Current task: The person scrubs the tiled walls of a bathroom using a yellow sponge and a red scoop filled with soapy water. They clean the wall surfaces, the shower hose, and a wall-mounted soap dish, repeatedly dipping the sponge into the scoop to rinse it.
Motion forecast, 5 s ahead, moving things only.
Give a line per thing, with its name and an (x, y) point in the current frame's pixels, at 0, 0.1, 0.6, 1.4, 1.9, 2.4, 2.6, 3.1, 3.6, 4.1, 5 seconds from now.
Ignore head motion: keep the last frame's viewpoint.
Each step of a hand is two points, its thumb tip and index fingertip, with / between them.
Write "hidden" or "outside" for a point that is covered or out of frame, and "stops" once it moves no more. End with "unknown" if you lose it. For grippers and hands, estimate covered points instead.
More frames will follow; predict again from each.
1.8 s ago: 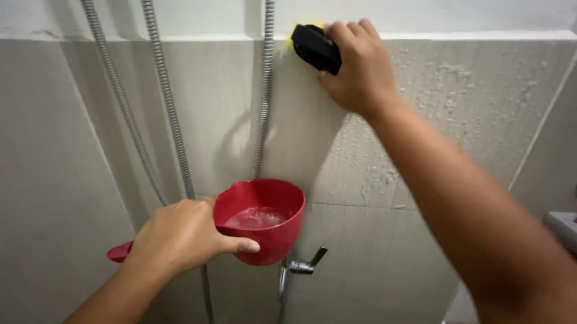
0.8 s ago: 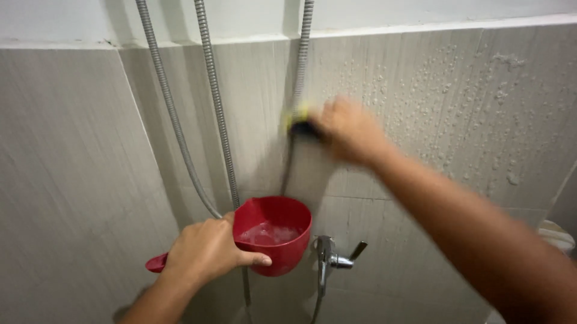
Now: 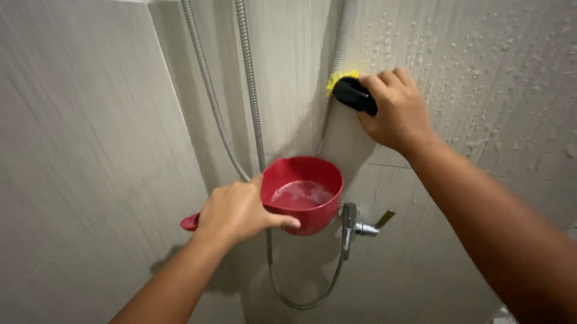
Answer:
red plastic water scoop: (301, 194) (301, 196) (302, 198) (305, 200) (310, 196) (302, 195) (302, 202) (301, 222) (296, 192) (290, 195) (290, 193)
black scrub brush with yellow bristles: (358, 95) (345, 112) (353, 106) (325, 121) (321, 130) (322, 129) (318, 153) (297, 203) (322, 60) (298, 117) (314, 78)
left hand: (298, 234)/(266, 171) (299, 235)/(261, 179) (300, 237)/(258, 184) (306, 237)/(258, 197) (312, 231)/(264, 193) (301, 229)/(269, 184) (297, 233)/(269, 187) (289, 237)/(264, 165) (281, 221)/(254, 185) (273, 224)/(255, 184) (271, 225)/(255, 177)
right hand: (366, 109)/(363, 78) (362, 132)/(352, 102) (363, 120)/(360, 93) (345, 139)/(329, 116) (342, 142)/(323, 118) (338, 140)/(323, 115) (328, 169)/(320, 143) (309, 215)/(301, 202) (317, 90)/(318, 54) (317, 125)/(295, 104) (328, 89)/(311, 65)

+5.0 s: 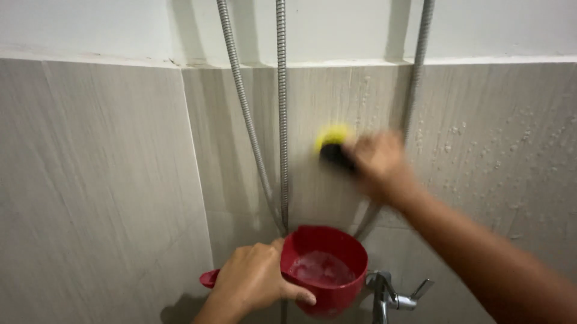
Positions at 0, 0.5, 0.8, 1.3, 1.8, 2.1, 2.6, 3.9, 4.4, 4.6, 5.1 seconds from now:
red plastic water scoop: (323, 269) (307, 262) (307, 271) (299, 271) (283, 286) (262, 280) (215, 267) (214, 262) (212, 265) (214, 267) (219, 264)
black scrub brush with yellow bristles: (340, 152) (316, 87) (305, 219) (305, 208) (278, 269) (272, 255) (204, 177) (191, 128) (192, 210) (199, 109) (232, 109)
left hand: (309, 309)/(279, 250) (297, 305)/(267, 244) (294, 307)/(265, 252) (287, 309)/(260, 253) (273, 315)/(236, 268) (256, 310)/(214, 267) (221, 296)/(172, 281) (216, 296)/(171, 260) (216, 295)/(172, 272) (216, 299)/(171, 269) (220, 296)/(178, 259)
right hand: (351, 162)/(340, 141) (321, 102)/(320, 79) (321, 223)/(300, 214) (327, 224)/(306, 201) (293, 276)/(263, 263) (267, 270)/(258, 250) (208, 197)/(216, 161) (214, 129)/(197, 123) (209, 209)/(198, 203) (208, 124)/(205, 117) (242, 119)/(237, 109)

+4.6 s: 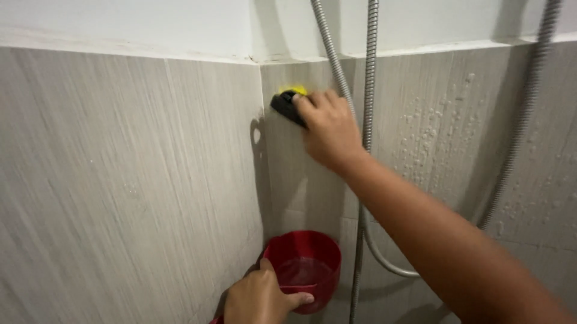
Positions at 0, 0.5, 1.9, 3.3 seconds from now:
red plastic water scoop: (302, 271) (306, 267) (435, 320) outside
black scrub brush with yellow bristles: (292, 106) (326, 105) outside outside
left hand: (309, 304)/(258, 269) (312, 302)/(263, 260) outside/(377, 310) outside
right hand: (300, 121)/(297, 115) (336, 116)/(331, 105) outside/(454, 286) outside

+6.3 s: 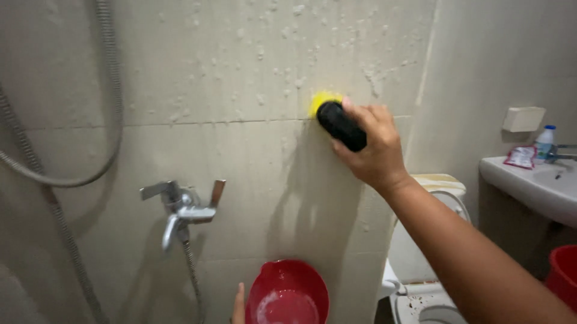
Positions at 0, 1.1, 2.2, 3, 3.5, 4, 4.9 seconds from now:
red plastic water scoop: (288, 296) (288, 308) (297, 302) (367, 289) (319, 310) (284, 320) outside
black scrub brush with yellow bristles: (339, 123) (262, 231) (328, 179) (403, 112) (356, 169) (288, 242) outside
left hand: (240, 290)/(266, 278) outside/(237, 295) outside/(244, 279) outside/(315, 264) outside/(269, 287) outside/(235, 308) outside
right hand: (335, 153)/(338, 124) (279, 234)/(257, 225) (345, 188)/(328, 172) (414, 132)/(412, 107) (359, 194)/(355, 163) (291, 268)/(285, 233) outside

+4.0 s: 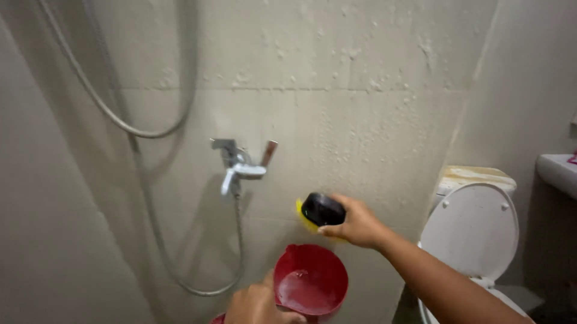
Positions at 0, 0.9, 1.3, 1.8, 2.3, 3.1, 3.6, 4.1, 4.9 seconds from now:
red plastic water scoop: (310, 280) (217, 321) (202, 303) (202, 275) (172, 216) (145, 239) (147, 238) (114, 253) (95, 268)
black scrub brush with yellow bristles: (321, 212) outside (186, 296) (188, 228) (155, 197) (193, 182) (203, 171) (197, 172) (92, 227)
left hand: outside/(269, 262) outside/(168, 300) outside/(148, 289) (189, 307)/(159, 246) (162, 255)/(125, 208) (131, 280)/(99, 242) (128, 281)/(101, 241) (97, 301)/(64, 260) (81, 309)/(47, 262)
right hand: (321, 235)/(319, 204) outside/(200, 302) (192, 320)/(186, 286) (182, 251)/(196, 215) (158, 216)/(159, 180) (211, 193)/(198, 175) (220, 178)/(207, 165) (212, 185)/(204, 172) (85, 242)/(111, 207)

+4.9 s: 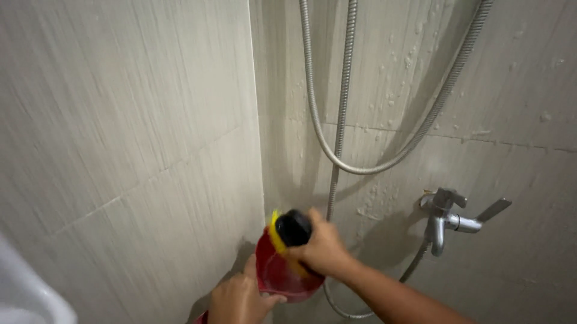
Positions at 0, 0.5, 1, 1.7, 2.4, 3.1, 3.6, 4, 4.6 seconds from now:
red plastic water scoop: (287, 270) (300, 262) (296, 240) (265, 250) (271, 249) (272, 258) (271, 258) (274, 262) (273, 257)
black scrub brush with yellow bristles: (291, 233) (291, 257) (312, 171) (307, 183) (271, 118) (283, 195) (272, 129) (272, 194) (272, 186)
left hand: (281, 306)/(249, 253) (288, 301)/(255, 249) (288, 280)/(256, 232) (261, 281)/(232, 242) (262, 288)/(233, 250) (264, 295)/(237, 254) (260, 296)/(236, 254) (263, 296)/(235, 257) (269, 291)/(237, 253)
right hand: (289, 248)/(303, 216) (286, 259)/(294, 237) (317, 189)/(318, 162) (320, 208)/(303, 196) (291, 141)/(272, 121) (283, 208)/(268, 194) (283, 150)/(261, 141) (281, 214)/(276, 207) (278, 203)/(272, 201)

